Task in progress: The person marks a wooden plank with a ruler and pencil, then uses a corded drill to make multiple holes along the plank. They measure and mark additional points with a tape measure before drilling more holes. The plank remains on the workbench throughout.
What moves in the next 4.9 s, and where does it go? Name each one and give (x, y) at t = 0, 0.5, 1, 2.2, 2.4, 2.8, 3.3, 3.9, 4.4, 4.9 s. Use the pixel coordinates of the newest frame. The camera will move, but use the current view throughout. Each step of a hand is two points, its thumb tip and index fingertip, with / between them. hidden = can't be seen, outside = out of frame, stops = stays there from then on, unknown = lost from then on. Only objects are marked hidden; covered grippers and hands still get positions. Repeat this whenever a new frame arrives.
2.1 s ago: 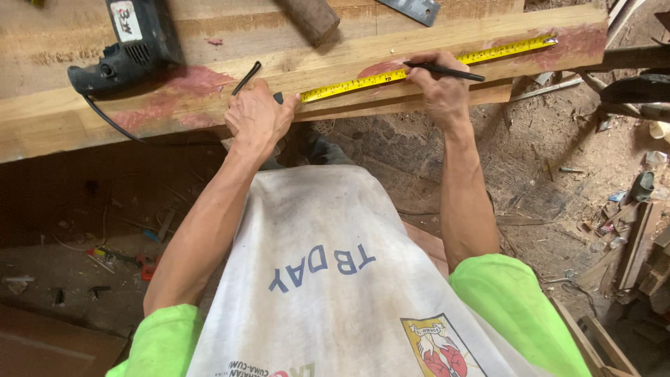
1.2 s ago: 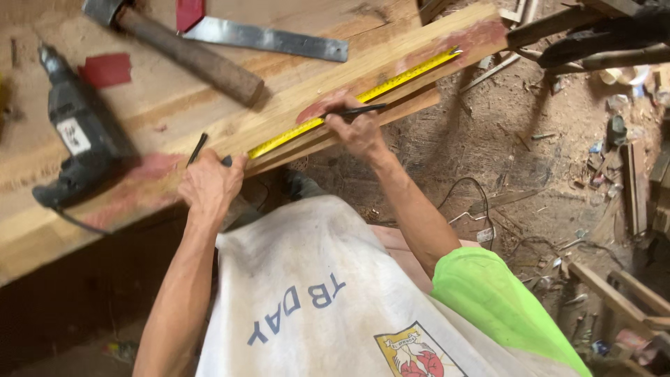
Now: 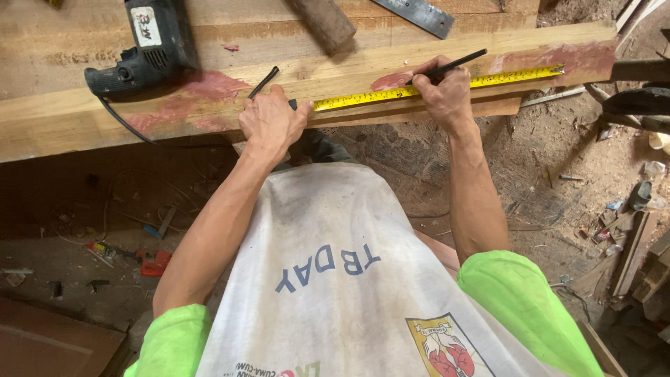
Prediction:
yellow and black tape measure: (379, 95) (380, 96) (379, 96) (350, 99) (343, 95) (336, 86) (311, 96) (300, 99) (306, 101) (306, 99)
black pencil: (447, 67) (442, 68) (444, 67) (465, 88) (465, 87) (451, 76) (394, 70) (340, 77) (352, 71) (350, 67)
left hand: (308, 104)/(278, 100) (309, 106)/(279, 102) (309, 104)/(280, 101) (255, 123)/(244, 107) (254, 116)/(222, 121) (241, 113)/(203, 118) (239, 106)/(202, 107) (246, 106)/(214, 102) (242, 109)/(209, 106) (241, 111)/(205, 108)
right hand: (419, 76)/(418, 75) (416, 79)/(415, 80) (415, 75)/(415, 75) (424, 76)/(428, 87) (422, 76)/(428, 87) (406, 72)/(415, 81) (381, 69)/(363, 82) (319, 86)/(317, 82) (331, 84)/(329, 84) (327, 79)/(326, 79)

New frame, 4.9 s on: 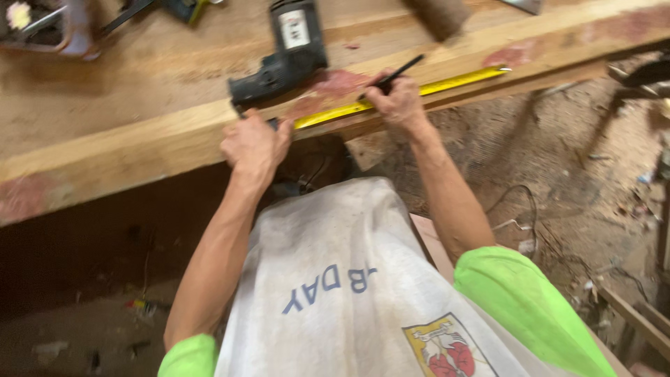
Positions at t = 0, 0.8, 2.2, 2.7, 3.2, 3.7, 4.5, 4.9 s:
yellow and black tape measure: (351, 109) (354, 105) (312, 115) (333, 112) (292, 122) (297, 131) (267, 143) (286, 112)
black pencil: (393, 76) (393, 73) (464, 85) (474, 80) (311, 108) (308, 95) (373, 111) (308, 115)
left hand: (291, 123)/(255, 123) (291, 118)/(256, 125) (249, 137)/(218, 148) (245, 127)/(225, 151) (256, 129)/(220, 135) (261, 151)/(233, 160) (253, 158)/(267, 157) (277, 119)/(288, 120)
right hand: (371, 88)/(370, 89) (371, 84)/(369, 86) (415, 84)/(427, 89) (429, 92)/(437, 95) (284, 118)/(282, 112) (285, 111)/(285, 108) (338, 91)/(327, 85) (291, 130)/(294, 121)

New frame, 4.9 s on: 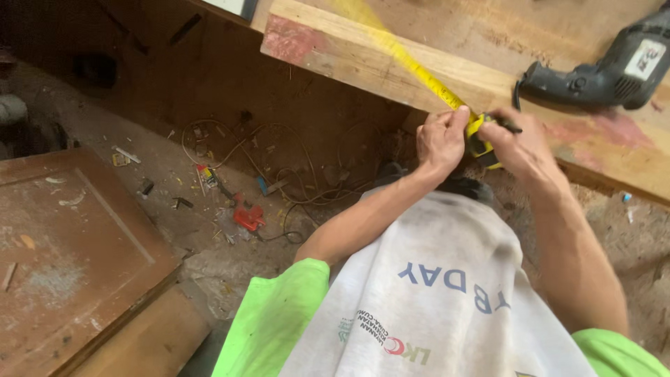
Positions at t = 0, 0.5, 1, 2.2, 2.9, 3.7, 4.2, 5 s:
yellow and black tape measure: (461, 109) (432, 91) (426, 94) (484, 96) (430, 9) stops
black corded drill: (628, 71) (628, 71) (628, 71) (628, 71) (606, 70) (618, 51) outside outside
long wooden plank with red patches: (513, 105) (513, 105) (513, 105) (513, 105) (513, 105) (513, 105) (513, 105) (556, 132)
left hand: (463, 111)/(462, 117) (405, 76)/(411, 86) (391, 79)/(390, 94) (394, 88)/(392, 110) (419, 105)/(411, 115) (493, 113)/(480, 113) (577, 241)/(581, 199) (408, 127)/(448, 74)
right hand: (482, 127)/(481, 121) (497, 112)/(516, 109) (494, 114)/(511, 114) (488, 78)/(506, 91) (603, 87)/(655, 113) (620, 50)/(610, 51) (638, 205)/(619, 177) (623, 272)/(623, 243)

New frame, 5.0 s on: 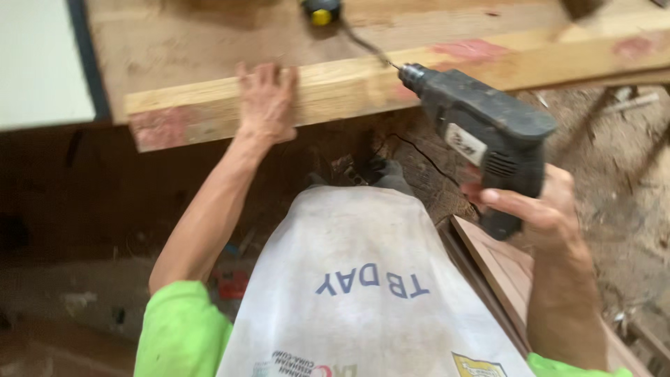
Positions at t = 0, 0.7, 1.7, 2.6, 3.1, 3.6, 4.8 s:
black corded drill: (484, 128) (402, 121) (402, 116) (400, 111) (388, 110) (378, 109) (420, 100)
long wooden plank with red patches: (393, 84) (360, 94) (362, 91) (361, 94) (359, 96) (355, 98) (364, 96)
left hand: (284, 136)/(289, 71) (292, 133)/(307, 78) (292, 133)/(314, 76) (296, 131)/(314, 78) (296, 127)/(315, 82) (293, 139)/(313, 84) (290, 130)/(313, 82)
right hand: (491, 199)/(487, 167) (422, 174)/(427, 153) (430, 169)/(435, 155) (447, 157)/(455, 142) (435, 152)/(444, 137) (429, 149)/(437, 128) (456, 170)/(460, 140)

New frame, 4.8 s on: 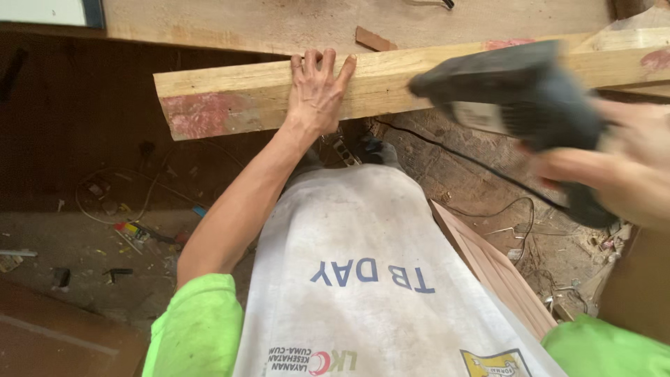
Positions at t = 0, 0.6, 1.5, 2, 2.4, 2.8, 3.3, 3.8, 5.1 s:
black corded drill: (513, 99) (652, 114) (536, 115) (537, 121) (530, 120) (520, 115) (509, 112) (465, 111) (417, 97)
long wooden plank with red patches: (398, 80) (439, 72) (378, 74) (383, 78) (402, 74) (406, 77) (390, 73) (343, 91) (331, 89)
left hand: (317, 110)/(350, 59) (356, 141)/(357, 66) (373, 107)/(382, 38) (387, 104)/(395, 40) (376, 108)/(407, 49) (383, 111)/(403, 58) (376, 108)/(342, 86) (273, 112)/(276, 113) (292, 108)/(279, 119)
right hand: (537, 177)/(536, 144) (641, 167)/(638, 139) (552, 176)/(549, 153) (554, 185)/(554, 163) (544, 184)/(540, 164) (525, 177)/(523, 155) (524, 173)/(520, 146) (490, 174)/(487, 145) (455, 147)/(460, 128)

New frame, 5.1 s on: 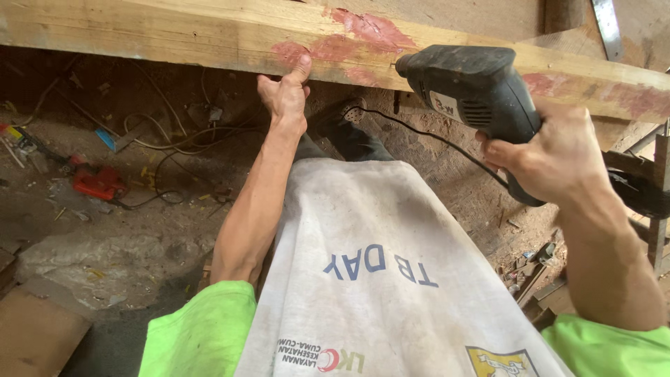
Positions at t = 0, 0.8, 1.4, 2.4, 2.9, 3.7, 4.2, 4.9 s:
black corded drill: (471, 92) (484, 91) (468, 80) (616, 79) (549, 151) (620, 225) (628, 208) (636, 203)
long wooden plank with red patches: (356, 52) (359, 52) (366, 51) (367, 52) (391, 56) (422, 93) (469, 92) (452, 82)
left hand: (307, 56)/(280, 63) (315, 60)/(302, 66) (312, 61)/(288, 65) (319, 57)/(307, 59) (323, 55)/(311, 51) (462, 156)/(448, 143) (496, 141)/(516, 125) (462, 120)/(508, 67)
right hand: (494, 153)/(499, 136) (520, 152)/(527, 138) (508, 138)/(512, 106) (609, 136)/(615, 96) (538, 203)/(536, 177) (592, 259)/(594, 244) (614, 243)/(616, 227) (621, 236)/(620, 226)

